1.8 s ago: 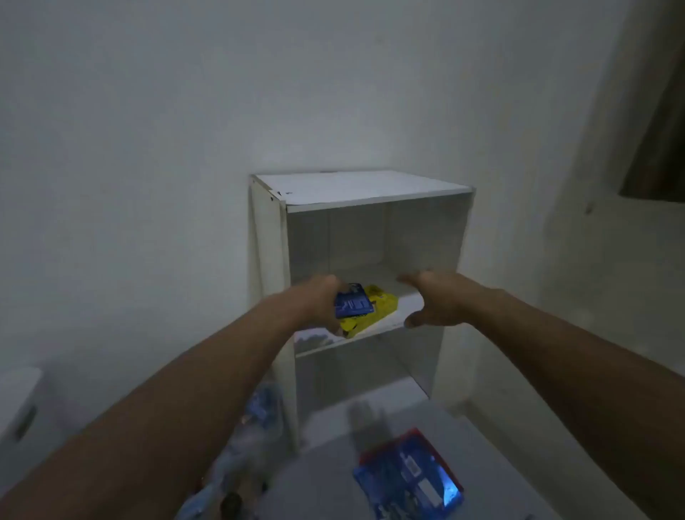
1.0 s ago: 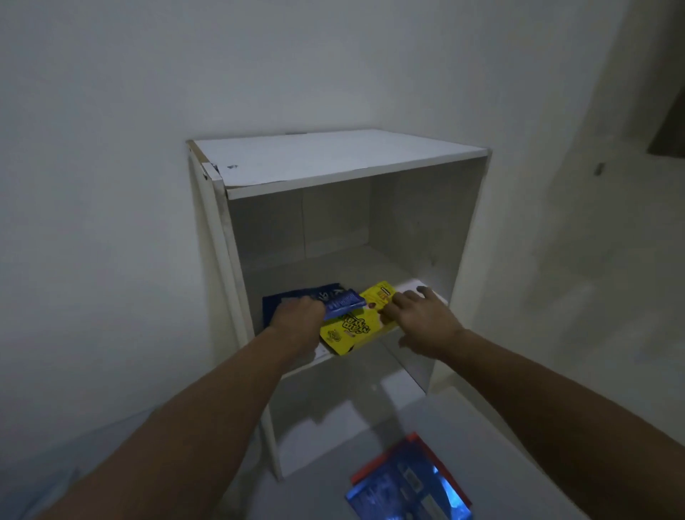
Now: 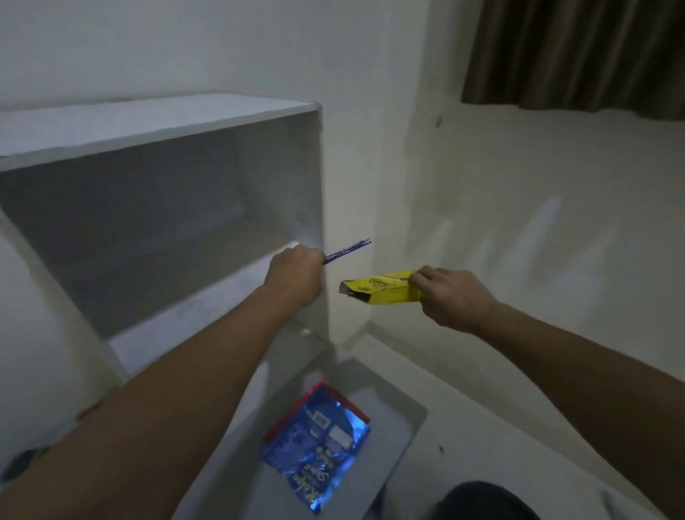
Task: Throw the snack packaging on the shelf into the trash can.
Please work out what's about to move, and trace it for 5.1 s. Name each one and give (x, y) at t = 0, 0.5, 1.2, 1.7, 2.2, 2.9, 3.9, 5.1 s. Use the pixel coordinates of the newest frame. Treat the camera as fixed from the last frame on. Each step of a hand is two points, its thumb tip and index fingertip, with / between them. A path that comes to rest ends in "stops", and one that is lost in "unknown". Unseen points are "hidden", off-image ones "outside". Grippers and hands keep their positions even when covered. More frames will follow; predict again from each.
dark blue snack wrapper: (338, 254) (492, 367) (497, 516) outside outside outside outside hidden
yellow snack box: (383, 288) (557, 399) outside outside stops
shiny blue snack pouch: (318, 446) (318, 446) (318, 446) (318, 446) (318, 446) (319, 455) outside outside
red snack pouch: (321, 390) (321, 390) (321, 390) (321, 390) (321, 390) (345, 406) outside outside
left hand: (308, 273)/(315, 268) (497, 379)/(490, 377) outside (497, 515)/(482, 496) (399, 418)/(391, 400) (292, 422)/(296, 427) (494, 508)/(485, 512) outside/(511, 517)
right hand: (435, 307)/(423, 290) (595, 419)/(597, 400) outside outside (435, 442)/(442, 424) (358, 444)/(365, 445) outside outside

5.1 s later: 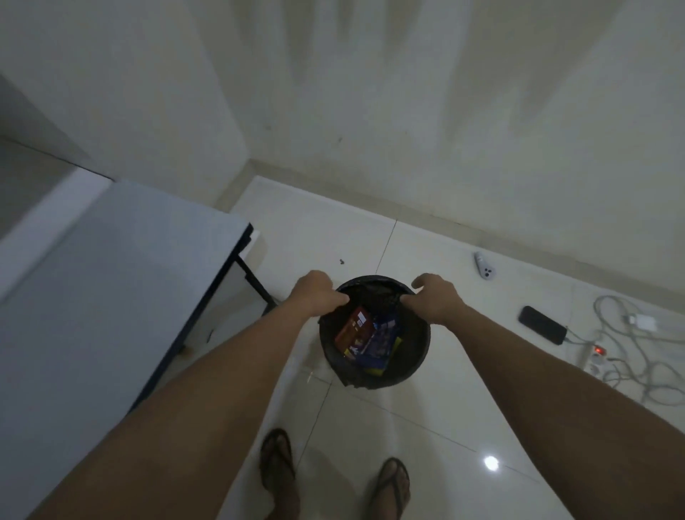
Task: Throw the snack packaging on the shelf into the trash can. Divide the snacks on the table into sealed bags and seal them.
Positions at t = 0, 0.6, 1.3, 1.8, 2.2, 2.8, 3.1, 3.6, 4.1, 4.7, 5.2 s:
left hand: (349, 297)/(337, 298) (144, 376)/(136, 330) outside outside outside outside unknown
right hand: (402, 295)/(412, 289) (229, 334)/(240, 277) outside outside outside outside outside unknown

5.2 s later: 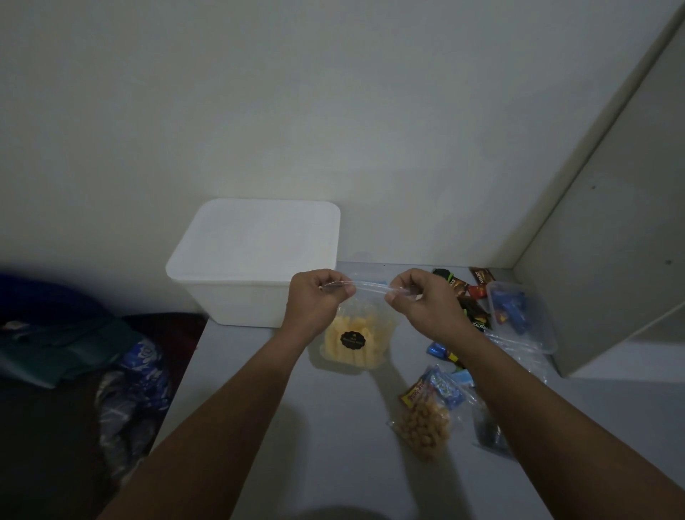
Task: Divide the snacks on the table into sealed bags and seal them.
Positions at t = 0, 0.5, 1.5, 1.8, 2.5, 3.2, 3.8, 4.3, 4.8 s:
zip bag of yellow snack sticks: (358, 330) (359, 328) (361, 328) (360, 326) (363, 322) (359, 316) (354, 336) (310, 337) (297, 328)
left hand: (354, 285)/(353, 285) (367, 284)/(366, 283) (363, 282)/(361, 283) (366, 285)/(364, 284) (341, 275)/(348, 281) (349, 272)/(357, 287) (316, 293)/(319, 294) (293, 313)/(292, 311) (284, 311)/(272, 308)
right hand: (388, 294)/(392, 296) (383, 288)/(385, 289) (383, 290)/(384, 290) (383, 291)/(384, 289) (397, 292)/(402, 292) (377, 296)/(381, 294) (375, 295)/(376, 307) (348, 303)/(355, 308) (356, 302)/(346, 288)

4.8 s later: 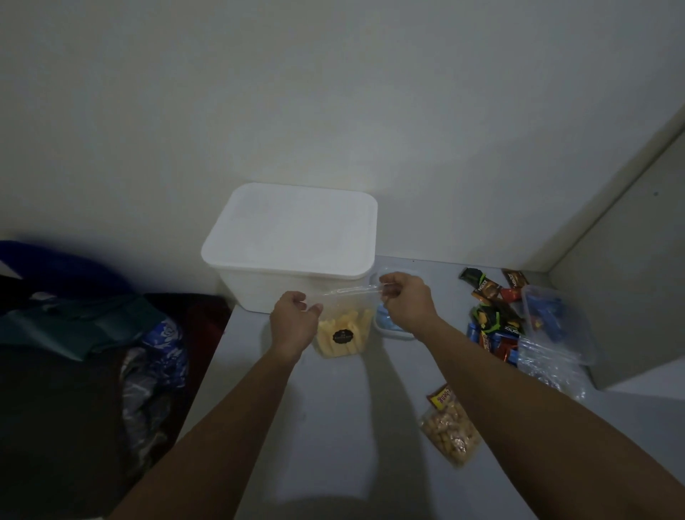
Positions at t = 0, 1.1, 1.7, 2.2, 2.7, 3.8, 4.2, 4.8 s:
zip bag of yellow snack sticks: (345, 325) (397, 334) stops
zip bag of small brown crackers: (452, 432) (456, 421) (443, 407) (438, 367) (446, 359) (460, 332) (466, 324) (468, 325)
left hand: (320, 304)/(306, 299) (449, 400)/(446, 396) (446, 357)/(443, 375) (417, 349)/(408, 369) (420, 337)/(419, 326) (446, 296)/(450, 283) (450, 283)/(453, 285) (454, 288)/(455, 285)
right hand: (394, 299)/(383, 284) (487, 393)/(490, 389) (470, 388)/(461, 382) (467, 352)/(459, 346) (466, 335)/(465, 331) (494, 299)/(492, 293) (484, 293)/(491, 281) (486, 290)/(500, 272)

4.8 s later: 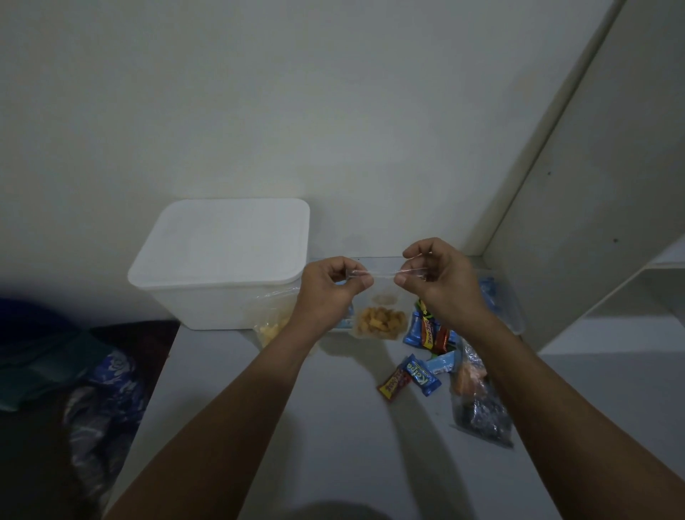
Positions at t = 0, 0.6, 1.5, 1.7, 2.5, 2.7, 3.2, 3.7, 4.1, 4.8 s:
zip bag of small brown crackers: (381, 311) (380, 307) (361, 309) (360, 308) (378, 304) (373, 310) (366, 308) (360, 324) (315, 351) (299, 355)
left hand: (369, 278)/(368, 276) (372, 272)/(366, 269) (373, 274)/(366, 271) (369, 273)/(363, 270) (363, 257)/(369, 279) (358, 256)/(367, 279) (362, 272)/(372, 281) (334, 305)/(337, 288) (294, 334)/(295, 337) (286, 332)/(270, 350)
right hand: (396, 276)/(405, 258) (396, 273)/(401, 251) (390, 275)/(411, 241) (392, 278)/(412, 239) (389, 277)/(408, 260) (388, 280)/(406, 265) (383, 281)/(390, 271) (375, 289)/(378, 268) (343, 322)/(341, 322) (325, 326)/(325, 318)

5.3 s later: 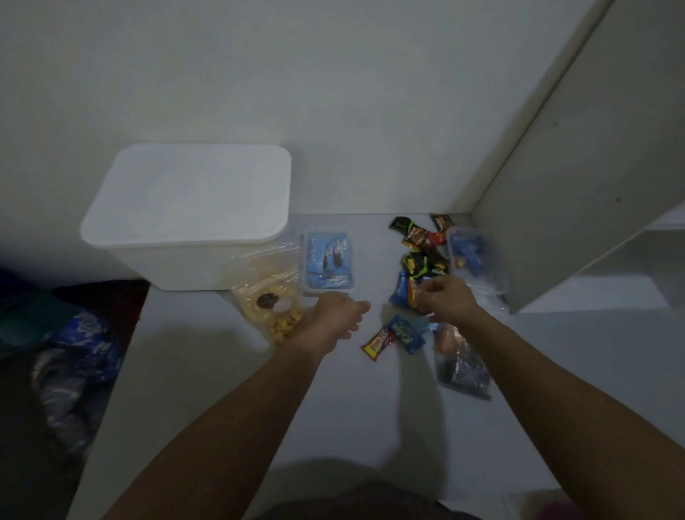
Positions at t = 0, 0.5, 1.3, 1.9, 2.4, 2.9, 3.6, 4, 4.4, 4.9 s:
zip bag of dark snacks: (464, 360) (501, 342) (505, 290) (446, 297) (410, 280) (401, 272) (391, 273) (389, 273) (382, 268) (396, 259)
left hand: (370, 301)/(361, 309) (473, 337)/(461, 322) (413, 261)/(409, 248) (364, 245)/(371, 240) (359, 225)/(354, 220) (373, 220)/(371, 211) (376, 225)/(374, 222) (371, 225)/(372, 222) (351, 217)/(353, 216) (370, 206)/(364, 235)
right hand: (418, 299)/(415, 300) (486, 327)/(512, 319) (481, 278)/(479, 261) (439, 250)/(440, 238) (412, 224)/(415, 226) (400, 216)/(402, 215) (391, 223)/(390, 225) (387, 222)/(386, 223) (399, 230)/(400, 224) (392, 226)/(396, 217)

